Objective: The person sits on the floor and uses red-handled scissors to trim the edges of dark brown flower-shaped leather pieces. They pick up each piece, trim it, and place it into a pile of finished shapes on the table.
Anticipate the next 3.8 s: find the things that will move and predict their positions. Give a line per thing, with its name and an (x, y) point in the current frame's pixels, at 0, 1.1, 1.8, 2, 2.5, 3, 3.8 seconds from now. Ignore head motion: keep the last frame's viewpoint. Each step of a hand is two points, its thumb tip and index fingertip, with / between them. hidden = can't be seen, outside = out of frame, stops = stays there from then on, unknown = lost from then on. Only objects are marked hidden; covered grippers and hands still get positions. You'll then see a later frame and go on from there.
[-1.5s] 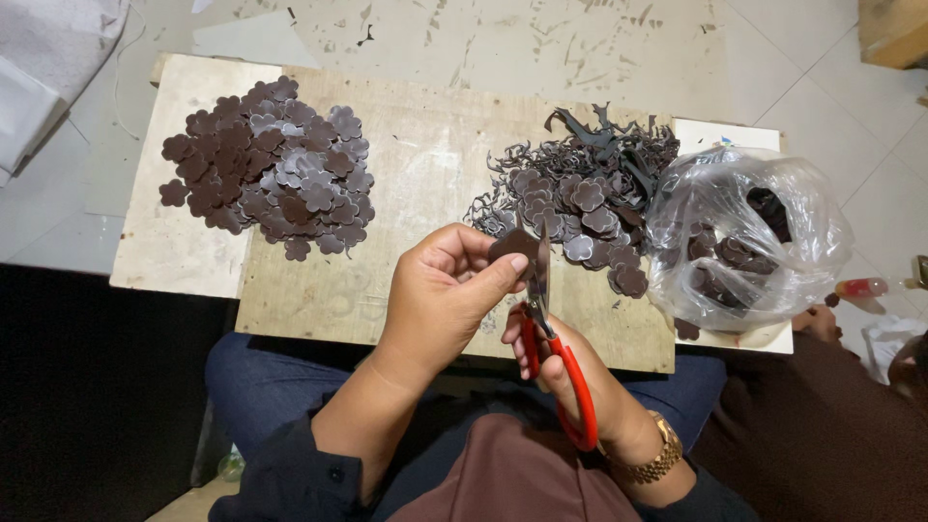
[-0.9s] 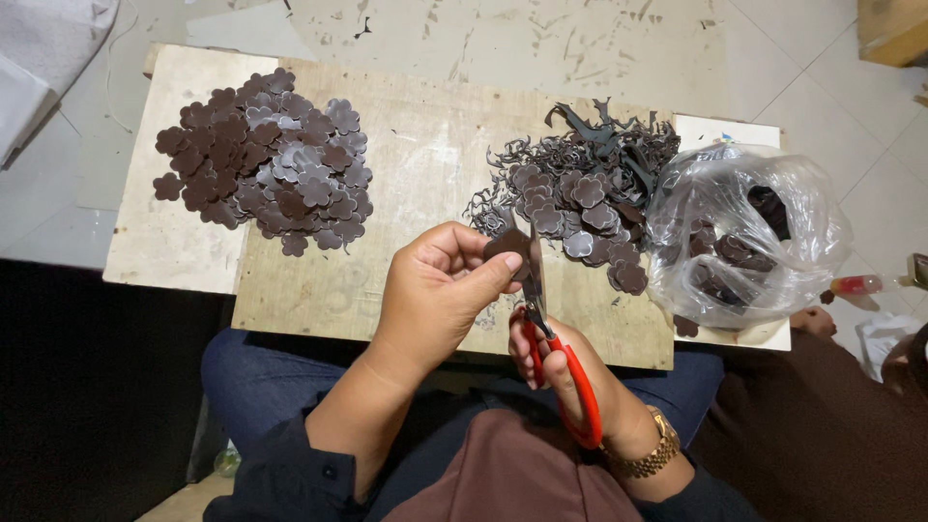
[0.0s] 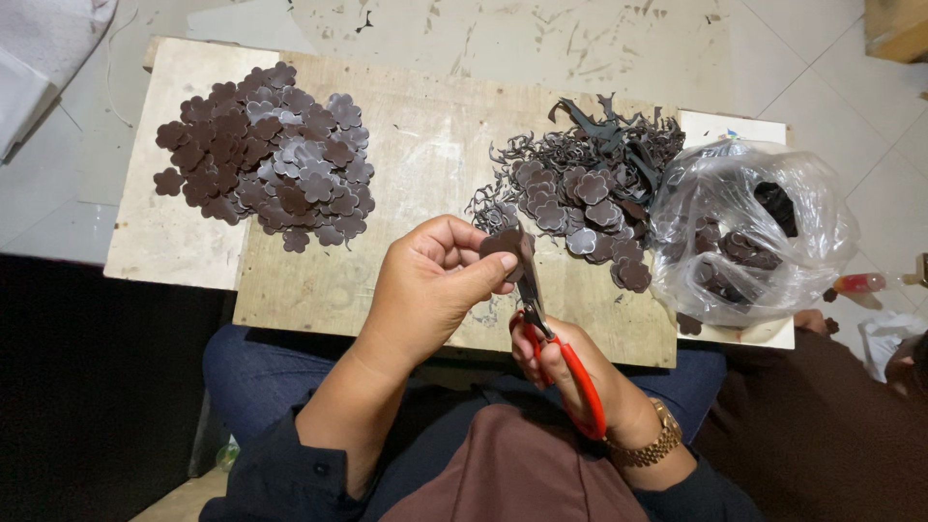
dark brown leather flower piece: (503, 252) (500, 256) (510, 266) (511, 268) (512, 265) (517, 271) (530, 272)
left hand: (504, 259)/(496, 249) (502, 264)/(493, 256) (513, 273)/(505, 271) (514, 276)/(506, 275) (516, 271)/(512, 261) (510, 264)/(511, 262) (524, 275)/(518, 278)
right hand: (552, 346)/(530, 362) (543, 345)/(515, 355) (556, 356)/(504, 354) (555, 361)/(503, 358) (560, 347)/(510, 349) (563, 353)/(504, 343) (550, 336)/(513, 341)

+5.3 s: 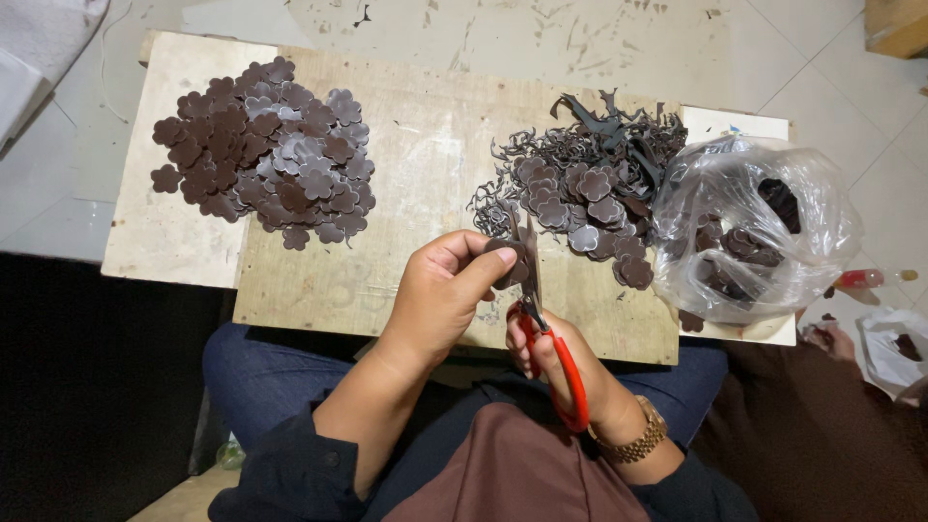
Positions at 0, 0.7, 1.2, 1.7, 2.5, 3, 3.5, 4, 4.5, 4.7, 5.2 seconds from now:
dark brown leather flower piece: (506, 262) (492, 259) (484, 261) (481, 264) (482, 249) (492, 252) (494, 253) stops
left hand: (505, 254)/(510, 258) (497, 252)/(498, 258) (491, 253)/(490, 259) (492, 258)/(491, 264) (491, 251)/(497, 250) (501, 258)/(492, 245) (505, 260)/(495, 249) (504, 269)/(491, 247) stops

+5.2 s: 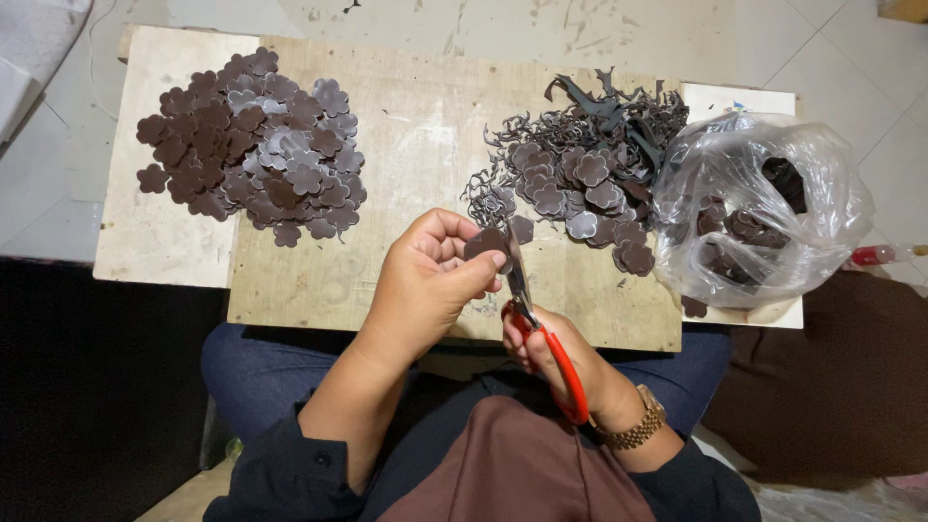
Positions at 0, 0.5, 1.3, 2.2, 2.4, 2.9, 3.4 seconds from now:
dark brown leather flower piece: (487, 249) (486, 251) (491, 250) (506, 256) (509, 258) (512, 263) (501, 259)
left hand: (493, 257)/(480, 237) (492, 257)/(479, 238) (499, 257)/(485, 242) (509, 258)/(507, 251) (511, 260)/(509, 257) (517, 266)/(509, 267) (503, 265)/(499, 259)
right hand: (536, 334)/(516, 348) (533, 334)/(514, 349) (535, 332)/(518, 345) (543, 342)/(495, 325) (543, 332)/(498, 317) (541, 325)/(517, 337) (534, 323)/(525, 344)

